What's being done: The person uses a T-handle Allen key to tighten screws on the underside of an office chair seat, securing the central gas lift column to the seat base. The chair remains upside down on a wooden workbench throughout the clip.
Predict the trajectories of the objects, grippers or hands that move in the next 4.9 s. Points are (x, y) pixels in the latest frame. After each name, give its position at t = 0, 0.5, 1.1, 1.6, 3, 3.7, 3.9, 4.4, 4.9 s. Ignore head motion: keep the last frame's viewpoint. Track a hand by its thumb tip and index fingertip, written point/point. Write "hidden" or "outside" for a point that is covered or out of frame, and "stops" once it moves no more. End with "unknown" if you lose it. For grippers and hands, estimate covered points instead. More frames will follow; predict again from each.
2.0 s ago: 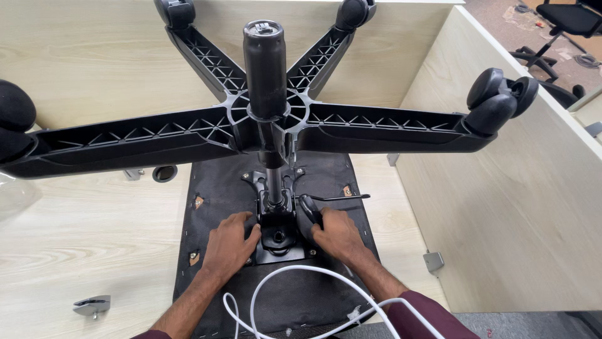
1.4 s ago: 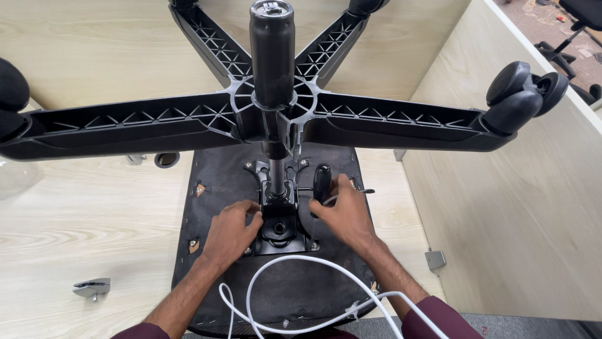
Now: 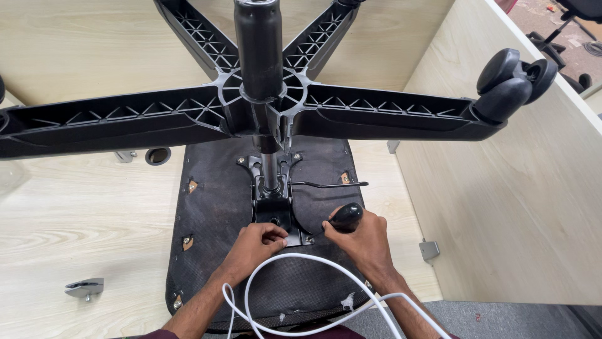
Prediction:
black-handled screwdriver: (342, 219) (324, 208) (321, 204) (318, 209) stops
left hand: (284, 241)/(285, 236) (317, 212)/(324, 194) (324, 215)/(321, 194) (321, 233)/(323, 211) (318, 236)/(316, 210) (317, 231)/(317, 208) (313, 228)/(322, 212) (314, 226)/(313, 207) (317, 232)/(312, 207)
right hand: (327, 228)/(333, 225) (315, 227)/(321, 214) (310, 223)/(327, 194) (316, 217)/(310, 202) (308, 222)/(314, 202) (308, 220)/(315, 204) (308, 223)/(314, 206) (317, 212)/(325, 200) (308, 212)/(315, 197)

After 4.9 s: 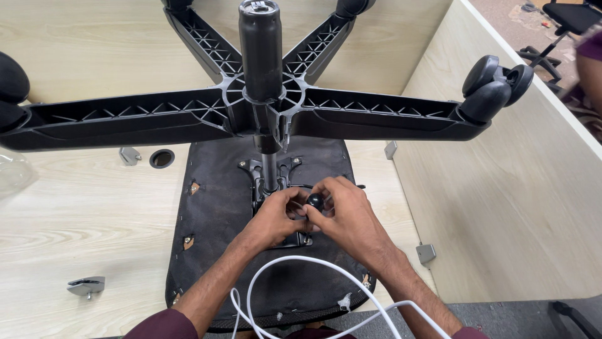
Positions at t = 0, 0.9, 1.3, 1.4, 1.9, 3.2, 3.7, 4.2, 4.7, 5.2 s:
black-handled screwdriver: (314, 204) (316, 207) (315, 205) (316, 204) (315, 206) (316, 204) (310, 208) (313, 211) (319, 206) (319, 217)
left hand: (316, 229)/(311, 205) (312, 227)/(317, 207) (313, 227)/(315, 209) (314, 228)/(313, 210) (315, 226)/(314, 208) (314, 224)/(312, 205) (315, 230)/(314, 215) (305, 223)/(308, 205) (317, 230)/(314, 205) (317, 237)/(316, 213)
right hand: (307, 208)/(314, 194) (310, 219)/(307, 204) (306, 209)/(315, 201) (307, 211)/(313, 201) (306, 214)/(314, 196) (308, 214)/(319, 191) (304, 213)/(304, 197) (317, 211)/(308, 199) (317, 210)/(321, 198) (303, 222)/(322, 214)

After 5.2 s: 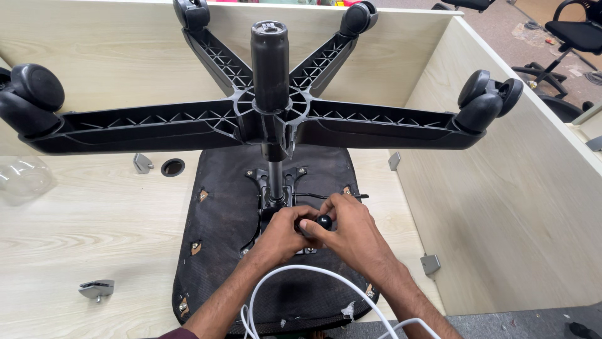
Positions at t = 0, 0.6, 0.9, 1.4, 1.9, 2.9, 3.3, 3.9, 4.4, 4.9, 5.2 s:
black-handled screwdriver: (324, 224) (321, 217) (322, 215) (323, 216) (327, 215) (325, 216) (323, 215) stops
left hand: (322, 244)/(321, 220) (316, 234)/(318, 216) (317, 236)/(318, 215) (317, 229)/(318, 219) (319, 234)/(322, 210) (320, 235)/(317, 219) (319, 238)/(321, 209) (322, 235)/(324, 210) (321, 237)/(322, 211) (312, 231)/(321, 210) (312, 230)/(320, 217)
right hand: (308, 228)/(327, 221) (306, 228)/(312, 205) (317, 224)/(316, 210) (329, 221)/(313, 205) (322, 223)/(317, 211) (319, 228)/(320, 201) (318, 225)/(316, 207) (315, 215)/(325, 194) (311, 214)/(322, 207) (315, 217)/(327, 206) (316, 219)/(325, 207)

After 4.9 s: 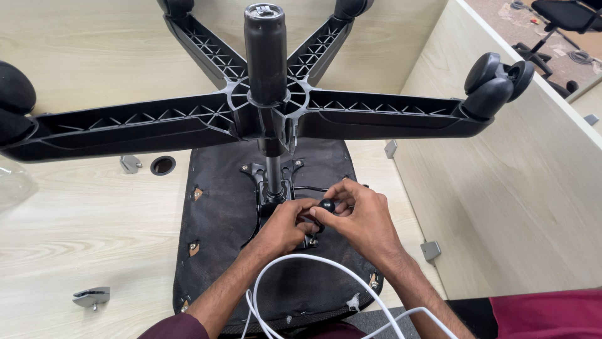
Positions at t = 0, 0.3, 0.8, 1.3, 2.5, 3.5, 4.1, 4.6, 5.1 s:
black-handled screwdriver: (325, 208) (323, 208) (324, 208) (323, 212) (317, 214) (310, 216) (312, 221) (310, 222) (319, 212)
dark metal screw: (311, 242) (312, 241) (316, 240) (320, 245) (323, 243) (324, 241) hidden hidden (325, 238)
left hand: (314, 227)/(322, 205) (315, 226)/(321, 212) (315, 227)/(322, 219) (316, 228)/(321, 219) (322, 236)/(317, 221) (313, 236)/(313, 226) (313, 239)/(317, 222) (311, 243)/(312, 227) (317, 236)/(315, 227)
right hand: (318, 213)/(329, 201) (319, 215)/(327, 202) (319, 216)/(325, 201) (321, 222)/(326, 203) (322, 224)/(315, 202) (315, 222)/(311, 208) (316, 232)/(308, 210) (308, 226)/(319, 211) (322, 218)/(317, 203)

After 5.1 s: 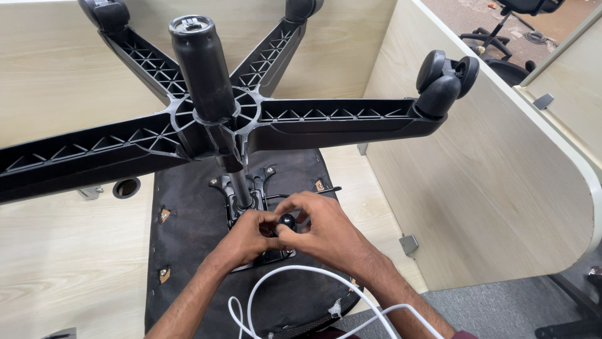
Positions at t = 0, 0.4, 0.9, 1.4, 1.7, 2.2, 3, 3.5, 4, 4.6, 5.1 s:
black-handled screwdriver: (286, 224) (287, 221) (283, 215) (283, 214) (279, 216) (288, 214) (287, 211) (292, 213) (275, 212) (269, 207) (270, 213)
dark metal screw: (290, 252) (289, 252) (287, 252) (289, 253) (290, 252) (290, 250) (288, 251) (287, 251) (288, 251) (292, 252) (317, 226)
left hand: (288, 248)/(286, 237) (285, 242)/(287, 235) (284, 240)/(286, 230) (286, 238)/(287, 227) (285, 241)/(280, 230) (290, 239)/(289, 229) (289, 236)/(284, 220) (292, 237)/(291, 218) (284, 233)/(280, 213) (281, 226)/(274, 213) (282, 233)/(274, 219)
right hand: (284, 232)/(280, 216) (282, 230)/(277, 212) (279, 223)/(273, 210) (283, 222)/(275, 205) (276, 221)/(286, 207) (276, 218)/(287, 205) (283, 215)/(282, 201) (281, 214)/(290, 200) (295, 238)/(294, 228) (297, 255)/(297, 249) (316, 230)/(320, 229)

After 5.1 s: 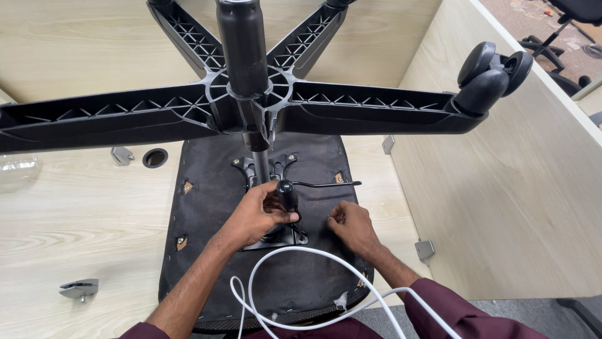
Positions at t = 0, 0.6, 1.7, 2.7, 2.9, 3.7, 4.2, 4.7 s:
black-handled screwdriver: (288, 198) (291, 198) (243, 204) (224, 215) (224, 207) (213, 204) (212, 216) (215, 209)
left hand: (298, 218)/(292, 204) (297, 222)/(290, 206) (238, 212)/(236, 199) (228, 238)/(232, 229) (230, 237)/(231, 231) (228, 233)/(225, 215) (223, 237)/(223, 231) (232, 236)/(224, 222)
right hand: (330, 221)/(334, 220) (324, 229)/(322, 214) (237, 221)/(237, 206) (210, 240)/(221, 213) (202, 220)/(220, 203) (205, 218)/(209, 200) (212, 228)/(196, 205) (204, 216)/(198, 210)

